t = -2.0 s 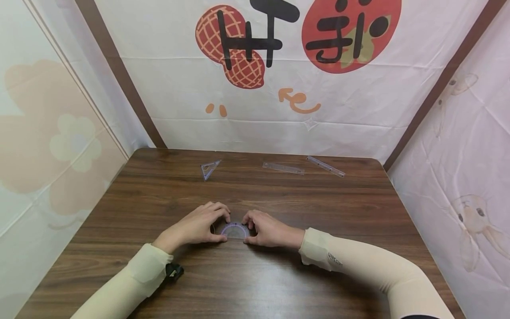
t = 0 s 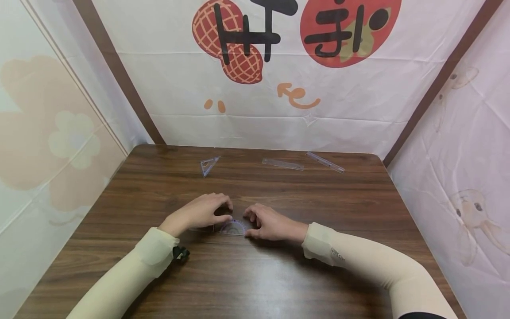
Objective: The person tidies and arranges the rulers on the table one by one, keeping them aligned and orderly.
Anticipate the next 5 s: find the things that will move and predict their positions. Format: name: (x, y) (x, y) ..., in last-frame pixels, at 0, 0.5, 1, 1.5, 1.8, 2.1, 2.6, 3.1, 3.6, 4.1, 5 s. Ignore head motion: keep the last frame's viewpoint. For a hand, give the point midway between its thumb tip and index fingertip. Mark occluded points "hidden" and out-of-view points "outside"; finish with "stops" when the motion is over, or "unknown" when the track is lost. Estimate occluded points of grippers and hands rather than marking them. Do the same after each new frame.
left hand: (222, 214) (234, 197) (243, 179) (248, 168) (253, 165) (255, 163) stops
right hand: (235, 225) (249, 206) (266, 187) (281, 176) (288, 172) stops

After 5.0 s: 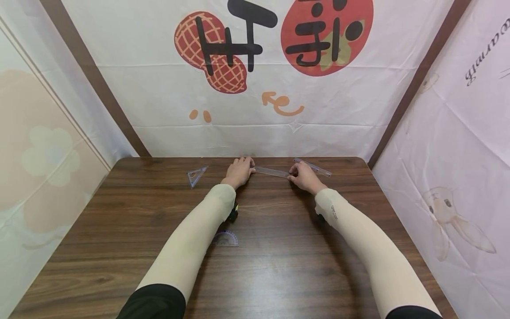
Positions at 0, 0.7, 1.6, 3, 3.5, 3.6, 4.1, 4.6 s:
clear straight ruler: (272, 172) (271, 171) (270, 171) (261, 178) (259, 188) (259, 190) (256, 195) (255, 205)
left hand: (244, 168) (245, 168) (245, 166) (239, 168) (239, 175) (239, 176) (238, 181) (239, 188)
right hand: (279, 176) (277, 174) (276, 178) (261, 191) (257, 202) (257, 204) (254, 210) (251, 221)

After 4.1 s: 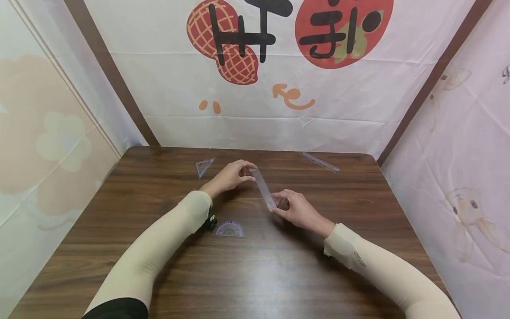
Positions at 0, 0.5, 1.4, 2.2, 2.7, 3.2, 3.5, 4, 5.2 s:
clear straight ruler: (264, 189) (263, 198) (258, 211) (255, 219) (252, 221) (252, 221) (252, 221) (253, 221) (259, 227)
left hand: (245, 174) (247, 181) (246, 193) (244, 201) (244, 202) (244, 203) (244, 203) (244, 203) (247, 198)
right hand: (261, 204) (257, 214) (251, 230) (247, 237) (245, 240) (245, 240) (245, 240) (245, 240) (248, 238)

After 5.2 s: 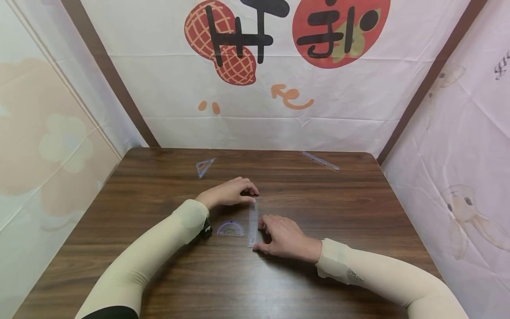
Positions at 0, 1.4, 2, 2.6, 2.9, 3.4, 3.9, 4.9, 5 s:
left hand: (247, 198) (278, 170) (287, 165) (292, 162) stops
right hand: (247, 237) (285, 194) (302, 177) (315, 168) (321, 166) (325, 169) (324, 170) stops

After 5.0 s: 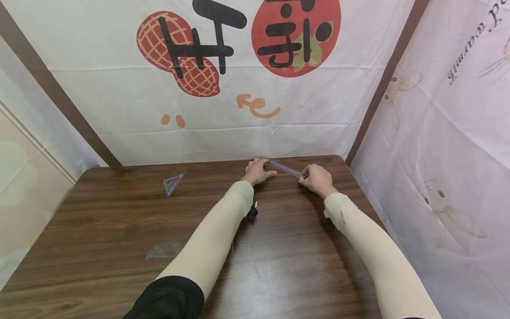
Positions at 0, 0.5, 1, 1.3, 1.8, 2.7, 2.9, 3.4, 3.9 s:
purple-tinted straight ruler: (286, 168) (282, 169) (278, 168) (276, 168) (273, 169) (265, 174) (263, 176) (257, 184) (252, 193)
left hand: (262, 166) (262, 166) (258, 162) (255, 161) (252, 161) (245, 164) (244, 166) (239, 173) (236, 179)
right hand: (291, 176) (289, 177) (283, 178) (280, 178) (275, 179) (266, 186) (264, 189) (256, 198) (250, 207)

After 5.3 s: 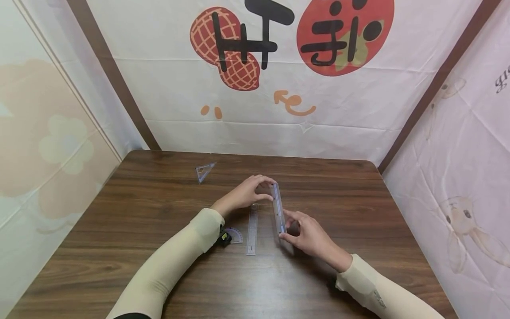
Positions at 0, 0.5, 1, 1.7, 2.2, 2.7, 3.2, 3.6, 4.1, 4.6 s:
purple-tinted straight ruler: (278, 208) (274, 218) (270, 225) (268, 230) stops
left hand: (264, 191) (260, 199) (258, 206) stops
right hand: (271, 222) (266, 230) (261, 240) (259, 244) stops

